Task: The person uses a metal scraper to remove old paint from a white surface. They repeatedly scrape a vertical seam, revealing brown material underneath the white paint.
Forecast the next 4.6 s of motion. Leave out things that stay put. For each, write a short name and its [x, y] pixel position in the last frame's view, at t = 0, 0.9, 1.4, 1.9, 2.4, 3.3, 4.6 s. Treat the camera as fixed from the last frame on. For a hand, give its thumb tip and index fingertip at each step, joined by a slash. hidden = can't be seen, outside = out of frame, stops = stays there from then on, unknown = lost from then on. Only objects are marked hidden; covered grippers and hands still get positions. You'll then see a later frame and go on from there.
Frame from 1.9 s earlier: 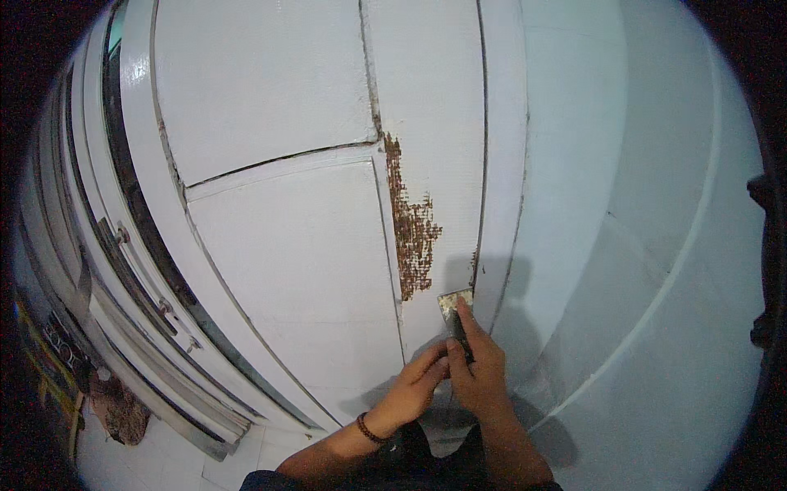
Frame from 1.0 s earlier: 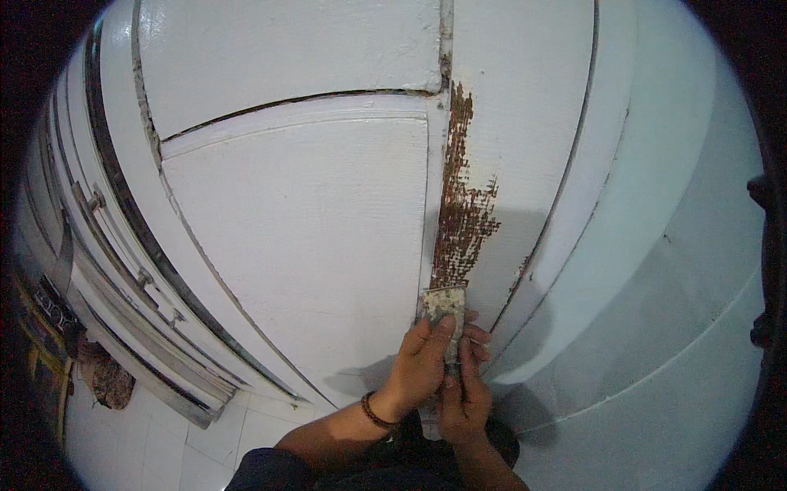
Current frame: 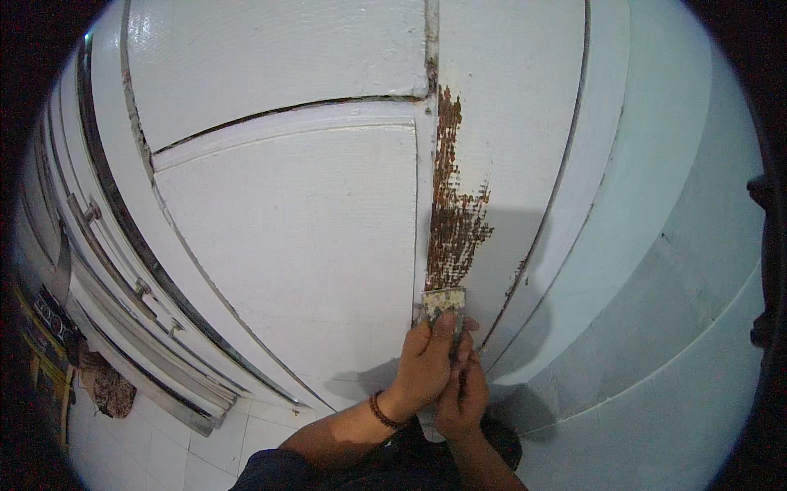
paint-stained metal scraper: [449, 324] [446, 322] [448, 314] [448, 312] [450, 307] [442, 321] [443, 314]

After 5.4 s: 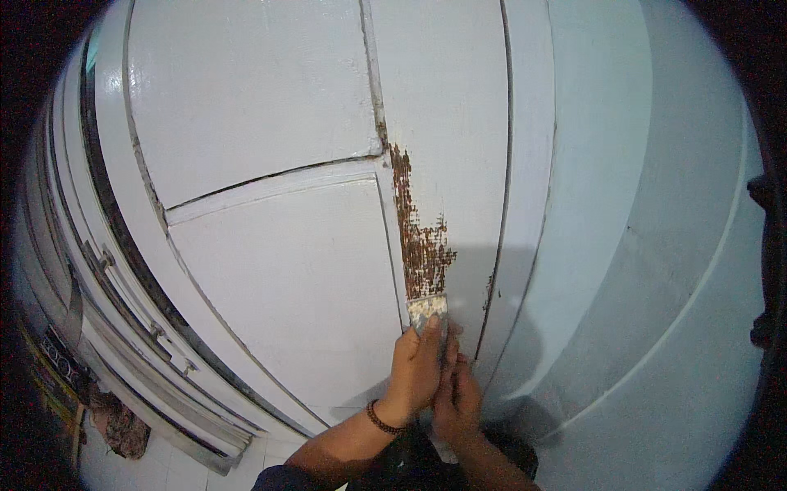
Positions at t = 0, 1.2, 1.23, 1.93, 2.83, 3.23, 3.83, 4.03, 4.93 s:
paint-stained metal scraper: [434, 328] [435, 332] [434, 329] [435, 314] [435, 315] [436, 320] [436, 317] [436, 309] [437, 310]
left hand: [431, 316]/[455, 333] [431, 316]/[456, 333] [431, 314]/[456, 332] [432, 305]/[457, 321] [433, 303]/[457, 321] [434, 302]/[457, 317] stops
right hand: [444, 372]/[440, 355] [444, 373]/[441, 354] [444, 372]/[442, 352] [446, 362]/[441, 349] stops

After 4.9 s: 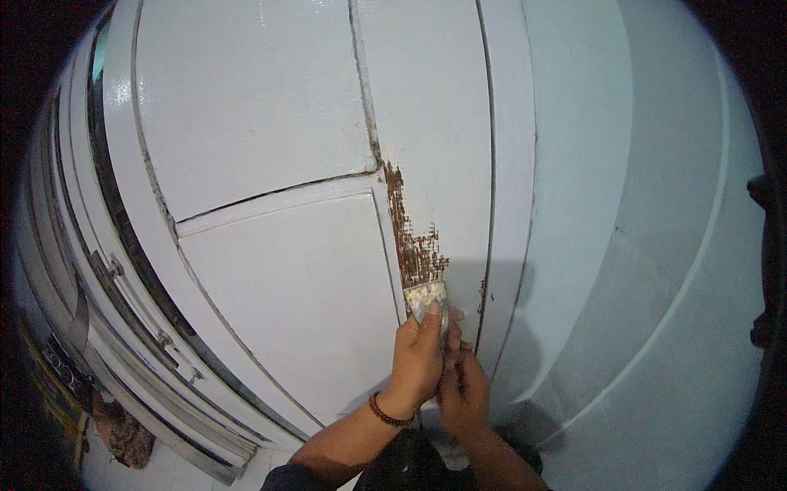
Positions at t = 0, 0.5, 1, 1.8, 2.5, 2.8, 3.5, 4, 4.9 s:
paint-stained metal scraper: [434, 315] [434, 317] [439, 305] [493, 367] [482, 342] [467, 326] [467, 318] stops
left hand: [431, 304]/[457, 318] [431, 299]/[455, 316] [437, 295]/[460, 311] [430, 310]/[430, 259] [459, 359]/[464, 335] [449, 307]/[475, 310] [457, 298]/[484, 309] stops
right hand: [445, 364]/[441, 353] [444, 360]/[440, 352] [447, 356]/[443, 349] [486, 404]/[485, 401] [483, 390]/[481, 380] [468, 373]/[460, 362] [475, 364]/[475, 334] [471, 368]/[473, 335] [468, 367]/[471, 334]

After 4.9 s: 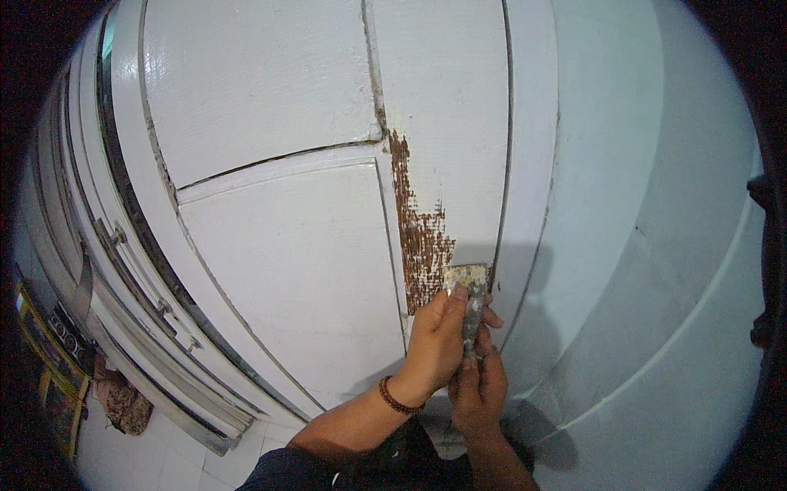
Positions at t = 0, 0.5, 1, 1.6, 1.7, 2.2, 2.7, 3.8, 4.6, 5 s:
paint-stained metal scraper: [469, 307] [470, 299] [469, 296] [460, 311] [461, 307] [460, 312] [464, 294] [465, 284] [516, 249] [522, 299]
left hand: [460, 288]/[485, 299] [460, 281]/[486, 295] [461, 277]/[485, 288] [451, 285]/[476, 303] [453, 289]/[476, 306] [449, 286]/[474, 306] [454, 279]/[477, 293] [455, 262]/[483, 279] [471, 235]/[484, 219] [428, 277]/[444, 212]
right hand: [467, 359]/[475, 325] [468, 353]/[479, 316] [470, 349]/[477, 314] [457, 356]/[468, 321] [458, 357]/[469, 322] [456, 357]/[465, 323] [459, 352]/[469, 316] [459, 337]/[473, 299] [500, 314]/[492, 300] [507, 347]/[500, 337]

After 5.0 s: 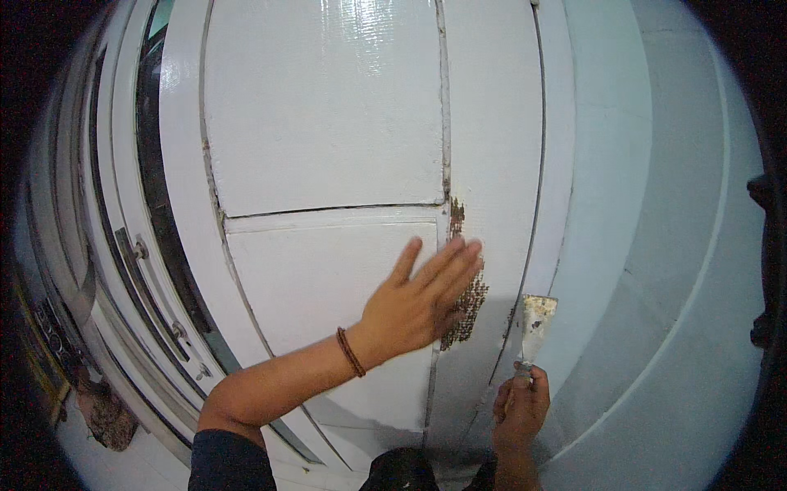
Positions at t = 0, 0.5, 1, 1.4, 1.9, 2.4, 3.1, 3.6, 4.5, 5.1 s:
paint-stained metal scraper: [534, 334] [506, 317] [420, 346] [424, 347] [425, 345] [430, 339] [447, 361] [470, 331] [452, 372] [497, 373]
left hand: [458, 317]/[476, 262] [430, 334]/[439, 300] [406, 333]/[435, 336] [417, 336]/[436, 344] [420, 331]/[436, 347] [421, 331]/[438, 343] [425, 355]/[445, 359] [447, 326]/[471, 323] [445, 363]/[457, 362] [273, 336]/[239, 312]
right hand: [522, 374]/[515, 367] [501, 369]/[499, 354] [423, 388]/[421, 365] [430, 385]/[435, 357] [430, 383]/[442, 351] [434, 382]/[442, 350] [458, 401]/[457, 390] [491, 366]/[489, 355] [457, 412]/[457, 413] [489, 412]/[492, 405]

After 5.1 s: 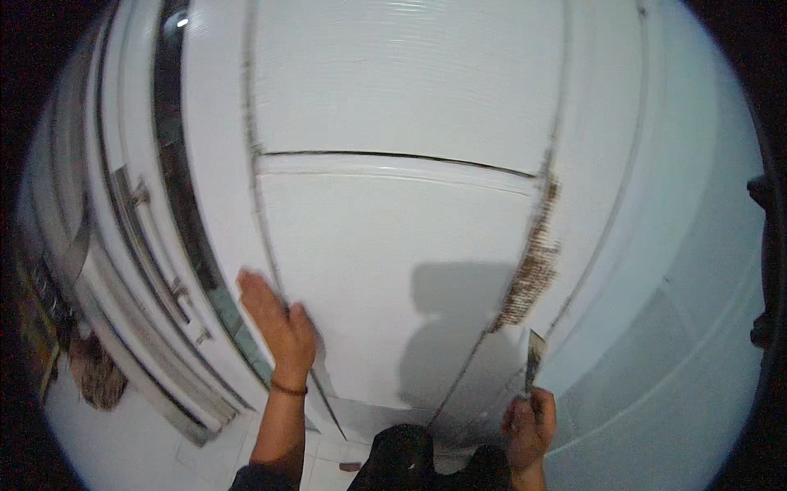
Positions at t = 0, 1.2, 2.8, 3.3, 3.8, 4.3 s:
paint-stained metal scraper: [534, 363] [489, 346] [485, 347] [487, 344] [492, 341] [494, 336]
left hand: [296, 302]/[257, 273] [487, 338]/[494, 344] [486, 338]/[494, 346] [490, 333]/[497, 343] [492, 329]/[500, 339] [497, 328]/[503, 339]
right hand: [522, 404]/[524, 396] [476, 386]/[504, 348] [471, 386]/[495, 349] [472, 383]/[498, 345] [478, 379]/[505, 342] [480, 379]/[504, 341]

